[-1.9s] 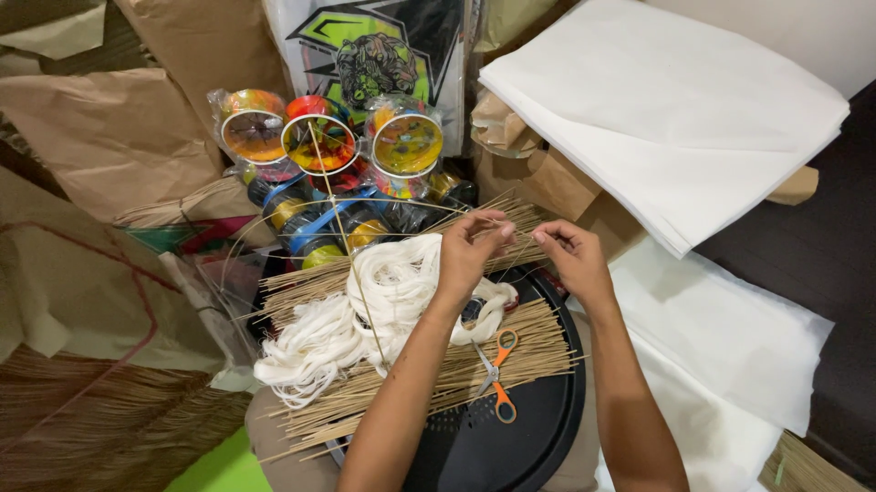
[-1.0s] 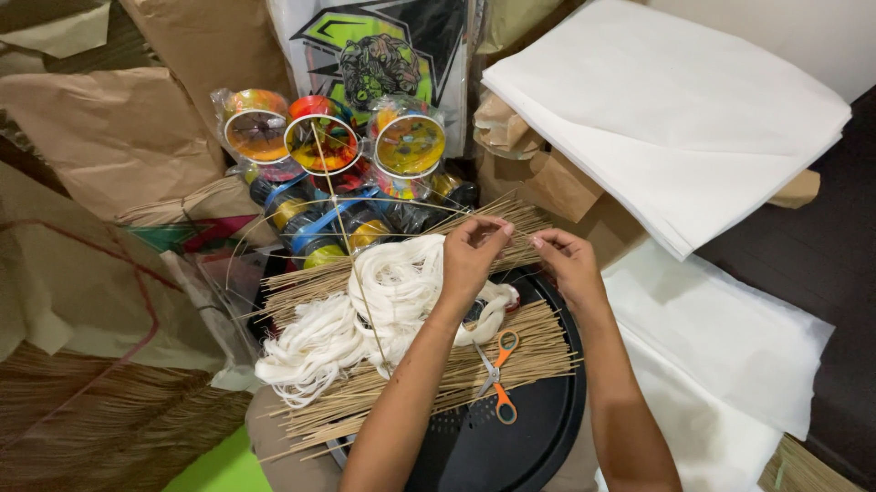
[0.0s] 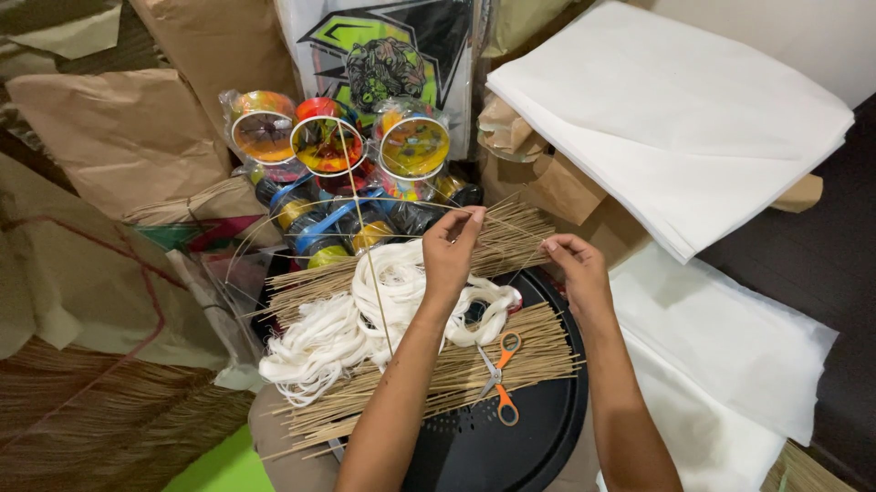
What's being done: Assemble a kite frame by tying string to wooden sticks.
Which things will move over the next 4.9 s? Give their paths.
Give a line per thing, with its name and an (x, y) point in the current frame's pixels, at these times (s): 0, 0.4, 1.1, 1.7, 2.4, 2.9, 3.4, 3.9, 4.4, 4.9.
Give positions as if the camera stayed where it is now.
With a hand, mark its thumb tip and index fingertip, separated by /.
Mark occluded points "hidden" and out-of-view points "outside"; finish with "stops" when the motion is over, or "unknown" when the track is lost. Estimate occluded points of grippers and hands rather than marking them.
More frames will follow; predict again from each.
thin wooden stick kite frame: (364, 235) (366, 237) (367, 241) (375, 244) (364, 242) (368, 241) (364, 239) (373, 240) (389, 240) (386, 239)
left hand: (480, 213)/(484, 217) (479, 214)/(484, 212) (475, 226)/(480, 223) (429, 206)/(433, 202) (419, 205)/(426, 203) (422, 207)/(427, 202) (418, 203)/(423, 200) (427, 203)/(431, 200) (443, 206)/(446, 200) (444, 208)/(448, 199)
right hand: (547, 242)/(544, 237) (541, 249)/(536, 238) (440, 215)/(435, 207) (442, 212)/(439, 204) (508, 232)/(500, 227) (530, 243)/(519, 246) (542, 254)/(533, 251) (549, 248)/(538, 242) stops

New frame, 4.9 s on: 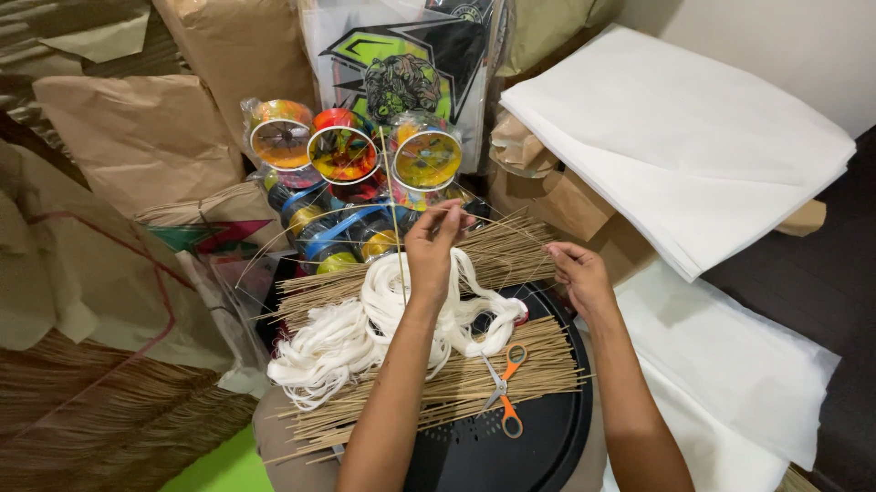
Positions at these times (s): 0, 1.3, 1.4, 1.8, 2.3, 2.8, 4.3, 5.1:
thin wooden stick kite frame: (397, 239) (366, 242) (366, 241) (367, 243) (366, 242) (366, 244) (394, 259) (401, 274)
left hand: (455, 210)/(459, 202) (524, 240)/(519, 240) (524, 240)/(517, 239) (523, 240)/(518, 240) (521, 241)/(517, 240) (523, 243)/(519, 241) (398, 250)/(387, 233) (397, 207)/(397, 185)

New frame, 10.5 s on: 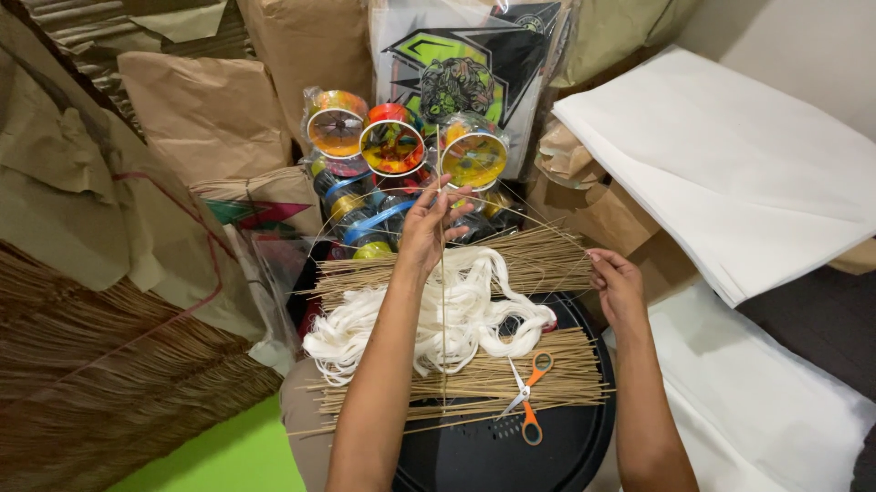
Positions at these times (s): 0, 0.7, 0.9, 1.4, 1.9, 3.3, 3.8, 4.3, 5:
thin wooden stick kite frame: (442, 257) (439, 254) (440, 253) (441, 252) (440, 251) (442, 231) (425, 223) (423, 230) (412, 223)
left hand: (444, 196)/(448, 176) (443, 195)/(446, 175) (441, 193)/(445, 174) (441, 194)/(445, 174) (440, 193)/(443, 174) (470, 207)/(429, 206) (584, 236)/(582, 234) (579, 244)/(578, 243) (576, 243)/(575, 241)
right hand: (592, 255)/(588, 248) (596, 250)/(592, 244) (596, 252)/(594, 244) (601, 251)/(598, 245) (599, 251)/(596, 244) (609, 251)/(607, 248) (599, 251)/(599, 247) (592, 255)/(594, 247) (599, 259)/(598, 253)

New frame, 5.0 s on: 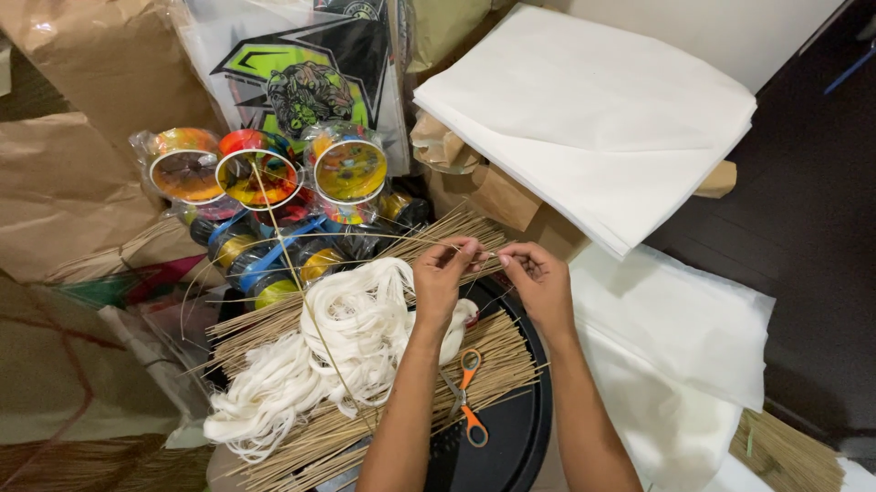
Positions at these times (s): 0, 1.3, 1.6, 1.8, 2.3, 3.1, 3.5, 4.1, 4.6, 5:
left hand: (474, 244)/(475, 240) (472, 248)/(464, 234) (470, 247)/(455, 224) (472, 247)/(462, 228) stops

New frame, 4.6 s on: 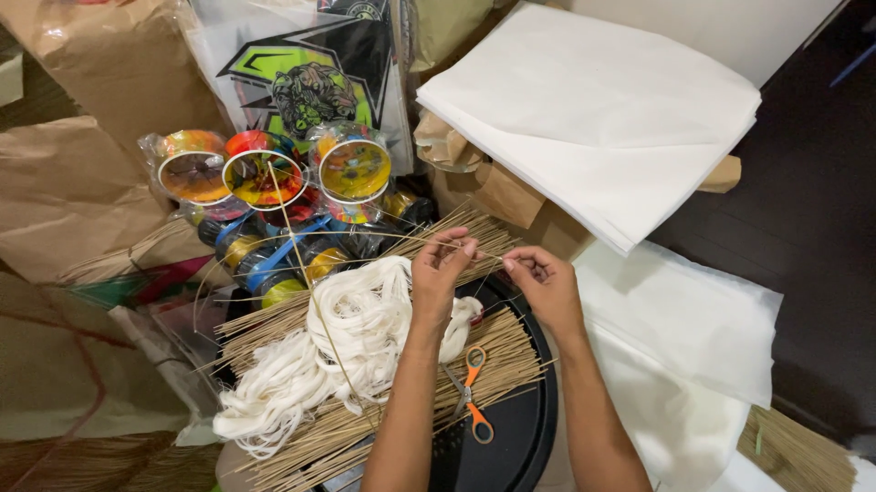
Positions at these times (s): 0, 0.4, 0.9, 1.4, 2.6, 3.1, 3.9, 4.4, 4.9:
thin wooden stick kite frame: (304, 271) (304, 270) (300, 272) (302, 273) (302, 273) (299, 273) (295, 271) (296, 271) (286, 276)
left hand: (473, 246)/(466, 230) (472, 246)/(465, 230) (498, 253)/(491, 249) (502, 254)/(494, 248) (500, 258)/(492, 251) (495, 258)/(488, 252) (491, 259)/(485, 252) (498, 261)/(490, 254) (485, 259)/(480, 252)
right hand: (505, 262)/(504, 254) (501, 261)/(499, 254) (501, 262)/(499, 256) (504, 261)/(502, 256) (495, 262)/(493, 257) (492, 269)/(490, 263) (493, 269)/(492, 263) (494, 252)/(490, 246) (481, 275)/(477, 271)

